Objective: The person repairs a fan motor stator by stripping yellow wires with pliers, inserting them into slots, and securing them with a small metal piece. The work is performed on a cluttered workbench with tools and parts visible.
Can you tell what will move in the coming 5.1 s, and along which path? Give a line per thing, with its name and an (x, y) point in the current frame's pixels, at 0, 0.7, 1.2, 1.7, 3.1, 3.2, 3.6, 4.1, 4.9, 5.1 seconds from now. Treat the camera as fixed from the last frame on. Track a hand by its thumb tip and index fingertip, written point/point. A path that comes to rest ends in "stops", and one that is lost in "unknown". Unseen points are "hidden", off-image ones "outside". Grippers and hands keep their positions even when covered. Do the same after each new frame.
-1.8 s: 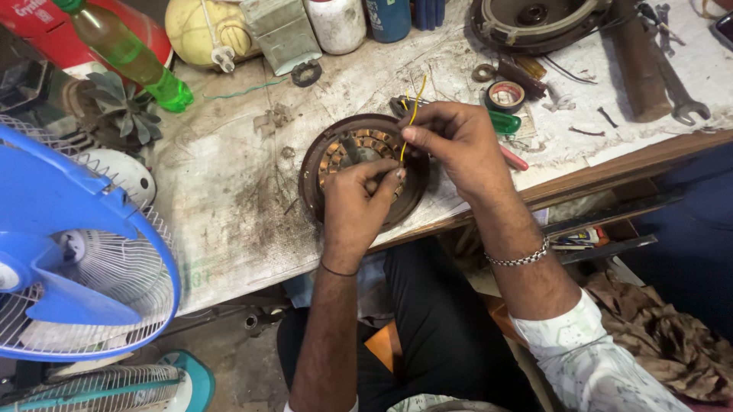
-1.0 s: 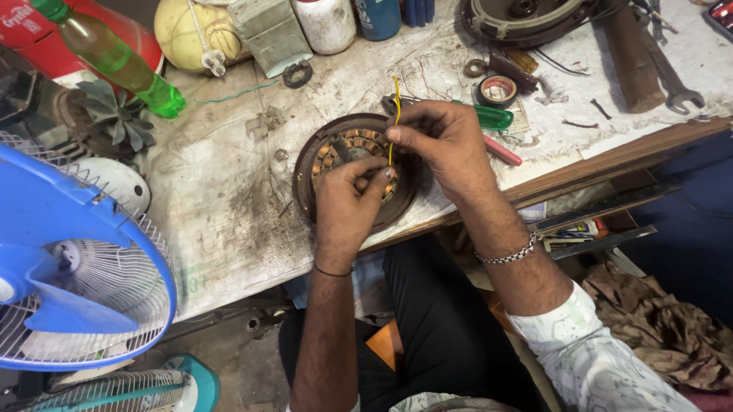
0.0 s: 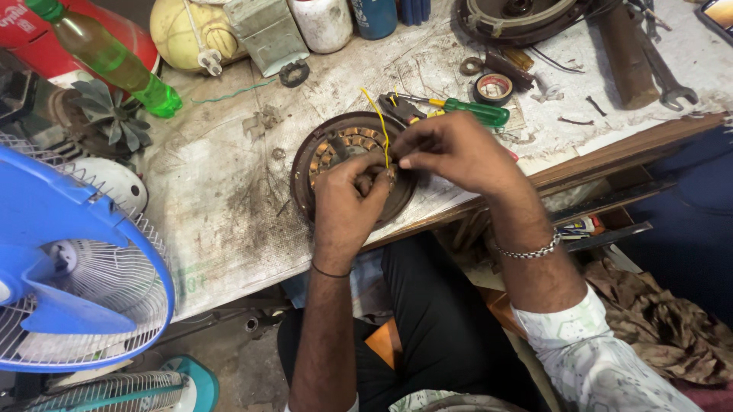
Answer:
yellow wire: (383, 124) (366, 160) (361, 167) (359, 173) (351, 209) (352, 208) (342, 217) (316, 208) (328, 217) (327, 218)
short thin dark wire sleeve: (281, 207) (281, 207) (281, 207) (281, 207) hidden hidden hidden (305, 208) (317, 222) (315, 221)
left hand: (386, 176)/(384, 163) (385, 176)/(382, 165) (385, 179)/(383, 167) (383, 179)/(382, 168) (272, 224)/(263, 207) (288, 220)/(278, 204) (274, 212)/(273, 202) (297, 220)/(302, 212) (310, 229)/(310, 215) (313, 231)/(311, 215)
right hand: (401, 166)/(395, 151) (399, 182)/(393, 168) (399, 189)/(398, 172) (403, 186)/(400, 169) (408, 182)/(400, 164) (407, 183)/(400, 164) (367, 221)/(354, 203) (336, 251)/(322, 244) (345, 218)/(334, 205) (342, 220)/(332, 207)

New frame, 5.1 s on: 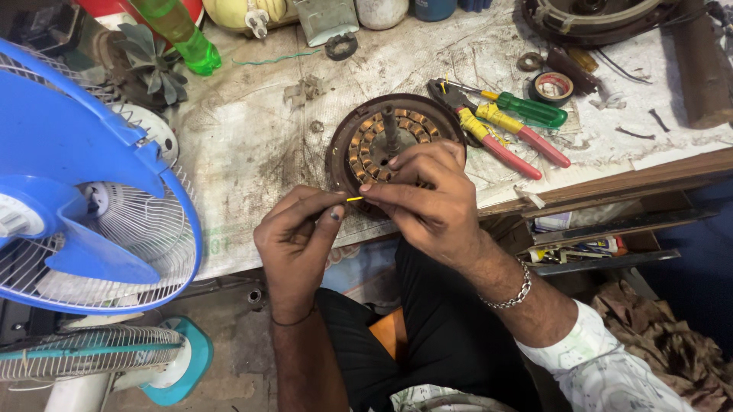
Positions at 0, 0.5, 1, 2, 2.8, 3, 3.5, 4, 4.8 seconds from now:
yellow wire: (356, 199) (357, 198) (357, 198) (358, 200) (363, 201) (365, 201) (363, 196) (365, 200) (374, 191)
left hand: (339, 210)/(341, 194) (341, 209)/(342, 192) (344, 206)/(345, 191) (351, 202)/(349, 191) (357, 200)/(353, 194) (356, 200)/(352, 195) (356, 196)/(351, 194) (357, 195)/(356, 195) (353, 196)/(356, 184)
right hand: (371, 204)/(366, 189) (374, 203)/(365, 188) (366, 208)/(367, 191) (369, 209)/(366, 191) (372, 209)/(371, 191) (371, 207)/(370, 188) (373, 206)/(370, 190) (374, 206)/(376, 189) (383, 197)/(382, 182)

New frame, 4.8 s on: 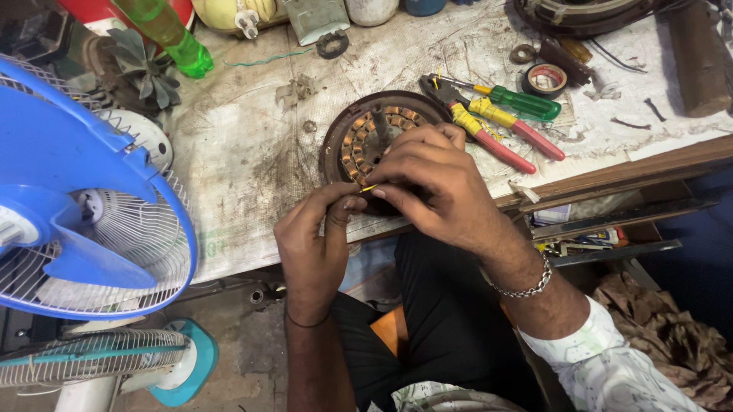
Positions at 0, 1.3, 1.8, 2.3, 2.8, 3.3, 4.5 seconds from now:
yellow wire: (369, 189) (368, 194) (369, 195) (369, 196) (370, 192) (413, 133) (371, 139)
short thin dark wire sleeve: hidden hidden (361, 199) (362, 200) (359, 192) hidden (309, 170)
left hand: (349, 195)/(351, 183) (361, 200)/(357, 191) (359, 203)/(355, 192) (364, 204)/(358, 191) (356, 194)/(358, 183) (290, 188)/(269, 186) (405, 159)/(400, 153)
right hand: (378, 196)/(377, 180) (377, 199)/(378, 186) (383, 200)/(380, 185) (382, 201)/(381, 186) (385, 200)/(387, 184) (421, 138)/(425, 129) (425, 170)/(426, 155)

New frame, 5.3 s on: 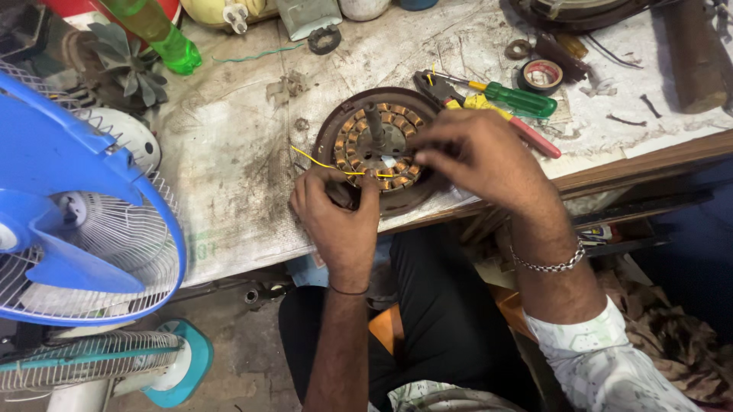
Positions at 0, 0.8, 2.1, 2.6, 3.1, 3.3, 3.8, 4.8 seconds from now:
yellow wire: (341, 171) (327, 152) stops
left hand: (368, 179)/(341, 180) (389, 193)/(302, 147) (391, 179)/(354, 142) (392, 178)/(355, 139) (387, 184)/(355, 135) (386, 190)/(352, 134) (403, 189)/(358, 131) (404, 173)/(369, 135)
right hand: (416, 162)/(409, 144) (413, 164)/(405, 148) (408, 166)/(416, 157) (413, 167)/(397, 128) (415, 165)/(406, 137) (413, 156)/(410, 134) (406, 186)/(401, 161) (412, 161)/(413, 150)

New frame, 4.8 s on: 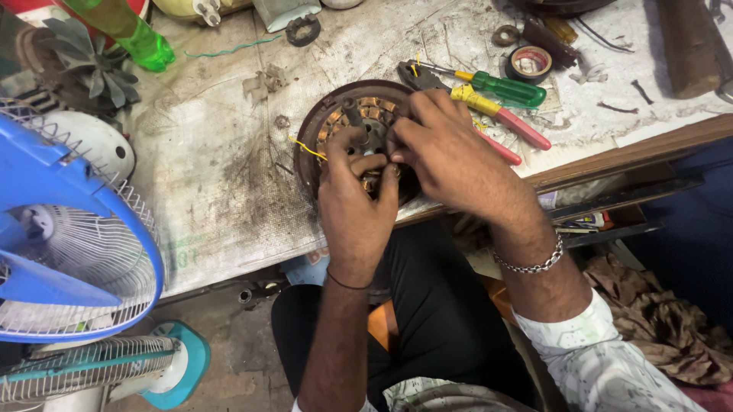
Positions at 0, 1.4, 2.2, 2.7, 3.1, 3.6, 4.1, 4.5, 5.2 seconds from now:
folded reddish-brown sandpaper: (551, 42) (403, 143) (428, 130) (457, 125) (450, 114) (408, 137) (405, 140) (406, 138) (401, 144)
left hand: (393, 168)/(354, 130) (388, 162)/(362, 133) (391, 164)/(360, 138) (393, 166)/(391, 158) (392, 167)/(383, 153) (393, 168)/(357, 148) stops
right hand: (400, 155)/(401, 144) (425, 153)/(405, 132) (432, 150)/(439, 101) (459, 137)/(467, 105) (452, 154)/(450, 117) (413, 156)/(409, 133) (415, 153)/(416, 133) (410, 153)/(412, 132) (407, 153)/(405, 135)

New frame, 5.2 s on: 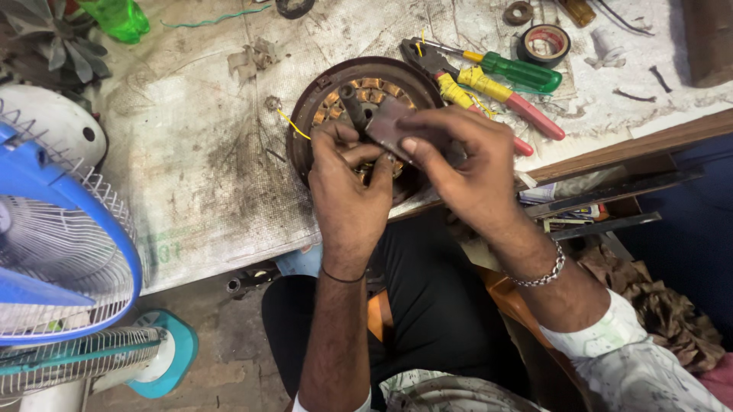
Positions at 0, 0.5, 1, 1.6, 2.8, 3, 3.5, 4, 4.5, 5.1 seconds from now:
folded reddish-brown sandpaper: (403, 130) (402, 128) (415, 116) (403, 129) (406, 122) (417, 111) (397, 130) (410, 115) (414, 137) (414, 119)
right hand: (408, 140)/(406, 120) (411, 138)/(412, 119) (412, 133)/(414, 113) (412, 141)/(414, 121) (410, 137)/(413, 114) (417, 131)/(418, 109) (405, 141)/(407, 121) (413, 130)/(417, 109) (418, 143)/(422, 125) (418, 131)/(423, 114)

